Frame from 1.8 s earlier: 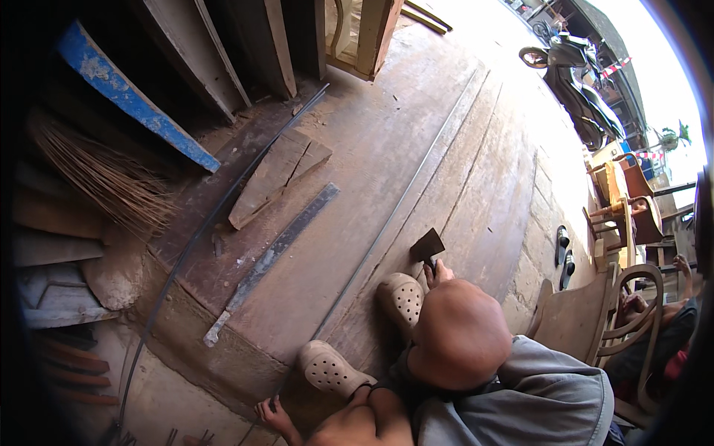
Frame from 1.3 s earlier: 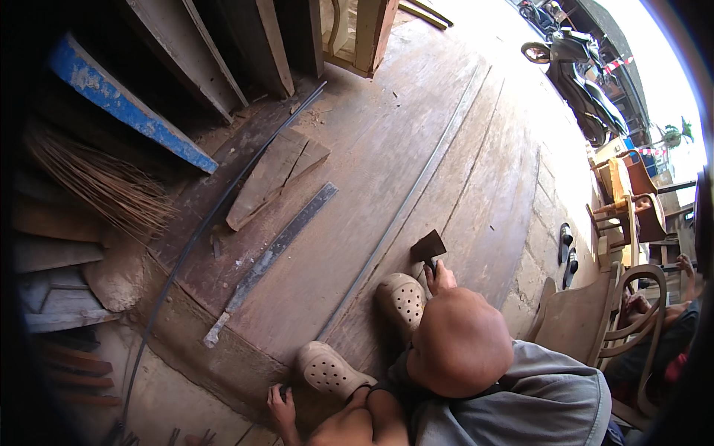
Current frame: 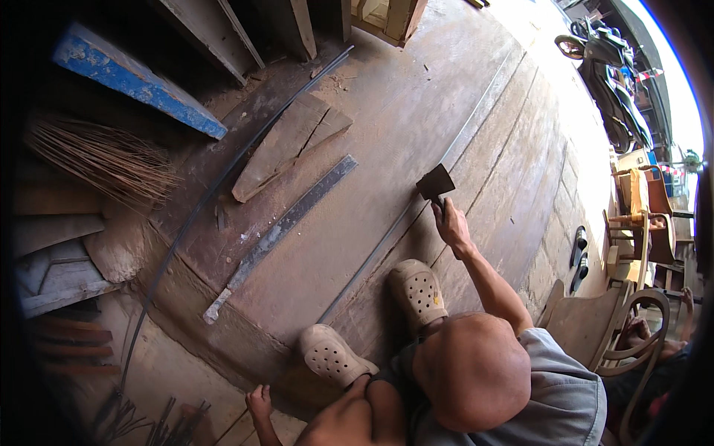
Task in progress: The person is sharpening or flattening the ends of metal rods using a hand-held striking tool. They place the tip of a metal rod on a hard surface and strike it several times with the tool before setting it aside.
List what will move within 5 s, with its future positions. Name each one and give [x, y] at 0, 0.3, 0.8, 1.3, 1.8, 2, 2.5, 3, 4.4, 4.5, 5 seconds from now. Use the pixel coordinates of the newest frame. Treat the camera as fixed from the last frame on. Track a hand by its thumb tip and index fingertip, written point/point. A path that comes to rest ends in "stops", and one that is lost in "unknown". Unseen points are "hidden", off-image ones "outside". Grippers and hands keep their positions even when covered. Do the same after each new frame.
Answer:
hatchet with dark steel head: [437, 191] [482, 160] [490, 121] [497, 106] [467, 148] [471, 207] [465, 225] stops
long thin metal rod: [380, 242] [378, 253] [382, 259] [385, 261] [376, 254] [375, 241] [372, 235] [368, 230] [372, 229] [373, 229] [363, 241]
left hand: [267, 386]/[263, 389] [269, 392]/[265, 392] [269, 396]/[264, 398] [268, 395]/[267, 401] [266, 402]/[262, 407] [277, 371]/[275, 376] [260, 388]/[253, 387] [254, 394]/[251, 393] [272, 378]/[270, 376] [272, 377]/[271, 376] [269, 365]/[267, 372]
right hand: [435, 206]/[442, 206] [469, 166]/[473, 166] [477, 129]/[481, 135] [486, 109]/[489, 120] [461, 152]/[464, 166] [464, 215]/[466, 225] [458, 236]/[464, 245] stops

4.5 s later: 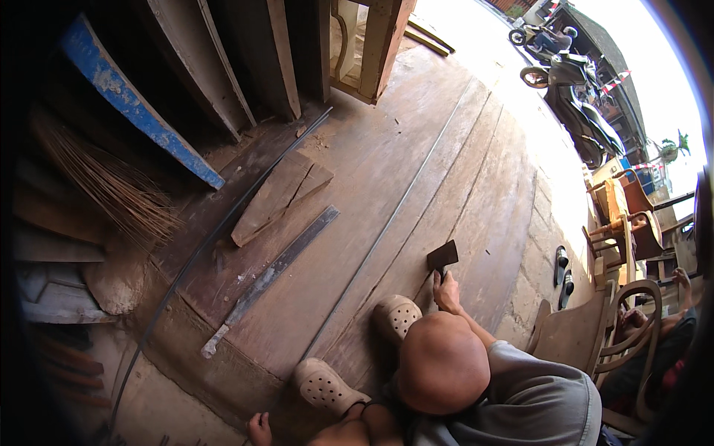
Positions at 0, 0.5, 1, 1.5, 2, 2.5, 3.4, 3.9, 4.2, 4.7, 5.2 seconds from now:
hatchet with dark steel head: [442, 261] [441, 261] [441, 263] [442, 263] [455, 191] [447, 165] [442, 210] [448, 265] [448, 264] [446, 264] [444, 197]
long thin metal rod: [357, 272] [348, 285] [346, 290] [347, 292] [348, 300] [348, 304] [350, 292] [343, 285] [337, 284] [336, 287] [343, 297]
right hand: [436, 273]/[443, 280] [436, 273]/[442, 279] [436, 275]/[442, 280] [436, 273]/[442, 280] [446, 199]/[446, 203] [436, 175]/[442, 181] [438, 220]/[446, 227] [444, 276]/[452, 281] [444, 275]/[451, 281] [443, 275]/[452, 280] [440, 209]/[444, 218]

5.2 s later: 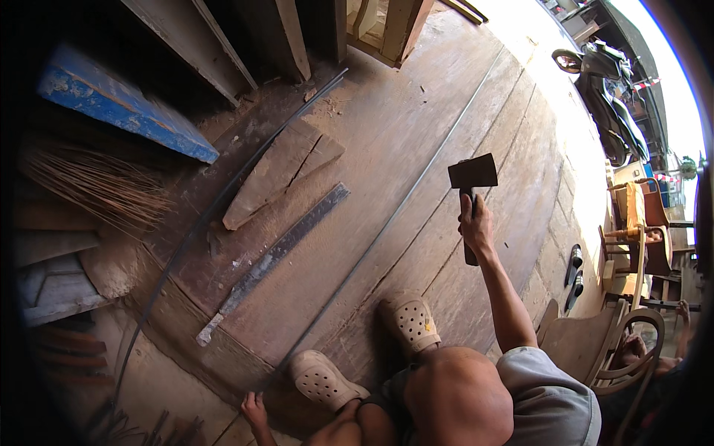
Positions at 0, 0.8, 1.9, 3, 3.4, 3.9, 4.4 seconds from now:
hatchet with dark steel head: [470, 183] [429, 180] [400, 220] [448, 266] [450, 270] stops
long thin metal rod: [348, 275] [345, 275] [322, 297] [311, 301] [326, 283] [320, 289] [320, 278]
left hand: [260, 395]/[255, 398] [260, 393]/[254, 397] [264, 384]/[259, 389] [309, 331]/[291, 312] [262, 381]/[254, 375] [271, 360]/[263, 355] [331, 312]/[327, 294]
right hand: [464, 197]/[467, 206] [430, 198]/[439, 197] [392, 236]/[402, 232] [445, 285]/[449, 292] [446, 287]/[448, 295] [445, 290]/[446, 299] [441, 293]/[441, 302]

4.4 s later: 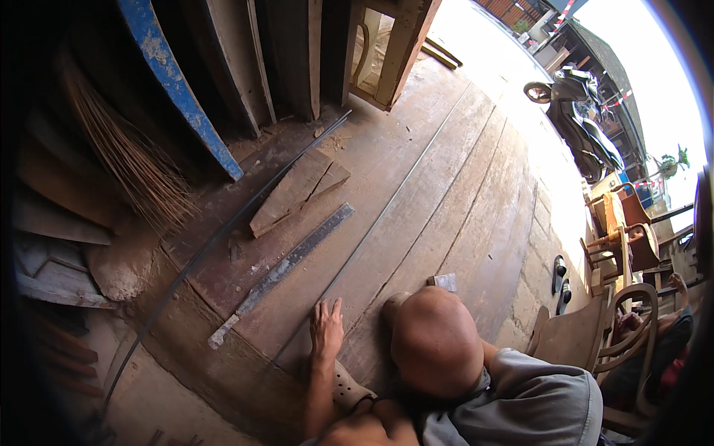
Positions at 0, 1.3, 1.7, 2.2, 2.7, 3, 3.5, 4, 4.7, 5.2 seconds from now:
long thin metal rod: [330, 287] [273, 405] [253, 415] [221, 401] outside [216, 390] [210, 382] [186, 438] outside outside
long thin metal rod: [202, 250] [202, 250] [202, 250] [202, 250] [202, 250] [202, 250] [202, 250] [202, 250] [191, 268] [251, 317]
left hand: [341, 317]/[337, 300] [275, 403]/[267, 405] [233, 445]/[227, 445] [285, 437]/[254, 443] [282, 439]/[265, 441] [272, 408]/[251, 406] [265, 350]/[244, 344] [199, 435]/[190, 433] [309, 402]/[289, 400] [231, 403]/[212, 406]
right hand: [438, 302]/[438, 313] [366, 280]/[362, 268] [384, 242]/[381, 235] [275, 331]/[267, 321] [209, 393]/[192, 389] [326, 285]/[316, 278] [320, 292]/[308, 281] [328, 267]/[315, 256] [235, 223]/[228, 223] [308, 285]/[311, 274]

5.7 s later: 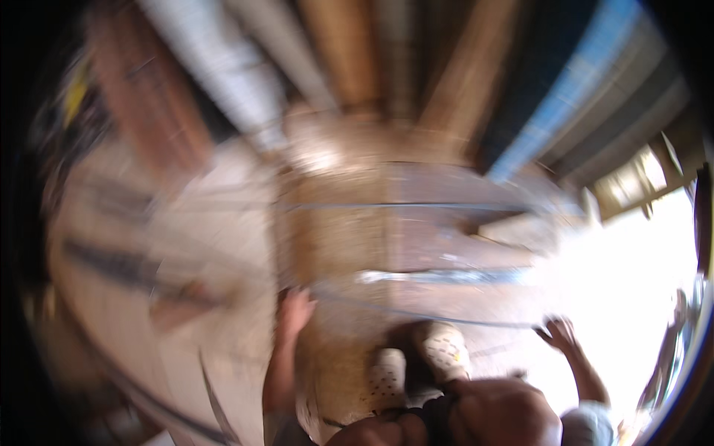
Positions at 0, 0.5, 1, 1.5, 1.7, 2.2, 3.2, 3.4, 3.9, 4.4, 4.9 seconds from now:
long thin metal rod: [413, 314] [436, 313] [459, 288] [449, 307] [450, 312] [474, 307] [485, 306] [438, 302] [395, 308] [456, 327] [467, 307]
left hand: [309, 306]/[302, 297] [271, 301]/[265, 293] [448, 295]/[448, 284] [278, 286]/[269, 279] [278, 302]/[267, 300] [422, 329]/[421, 299] [462, 340]/[468, 310] [359, 314]/[349, 292] [341, 327]/[329, 323] [455, 338]/[456, 322] [423, 331]/[421, 325]
right hand: [534, 329]/[543, 324] [511, 307]/[520, 304] [499, 304]/[508, 286] [474, 308]/[483, 301] [484, 308]/[494, 304] [537, 301]/[546, 297] [505, 348]/[512, 344] [509, 371]/[515, 369] [499, 375]/[504, 373] [500, 372]/[503, 369] [498, 363]/[501, 360]

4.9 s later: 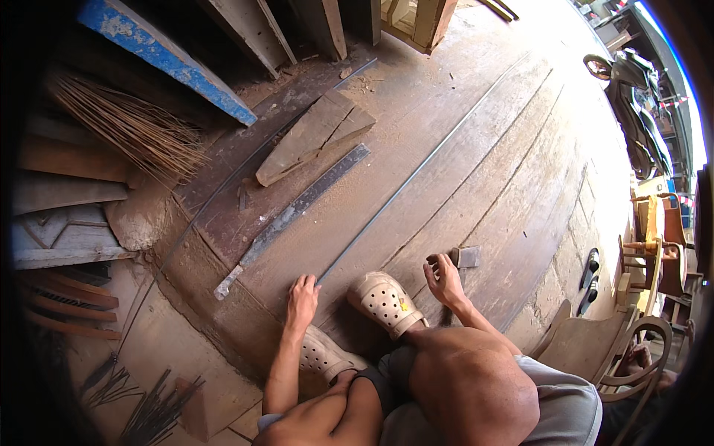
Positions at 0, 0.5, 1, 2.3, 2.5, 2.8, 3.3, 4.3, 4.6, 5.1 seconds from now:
long thin metal rod: [364, 229] [358, 220] [377, 197] [367, 210] [363, 222] [358, 227] [358, 232] [361, 221] [365, 229] [371, 242]
left hand: [320, 286]/[314, 282] [305, 281]/[303, 278] [309, 280]/[302, 269] [265, 322]/[263, 323] [253, 339]/[254, 345] [251, 335]/[247, 348] [269, 330]/[268, 341] [250, 335]/[254, 348] [263, 330]/[266, 348] [270, 338]/[261, 343]
right hand: [426, 267]/[430, 261] [458, 285]/[467, 279] [389, 223]/[382, 207] [375, 209]/[366, 195] [374, 213]/[365, 207] [367, 219]/[364, 212] [364, 215]/[372, 210] [368, 209]/[372, 203] [377, 214]/[382, 211] [378, 240]/[377, 232]

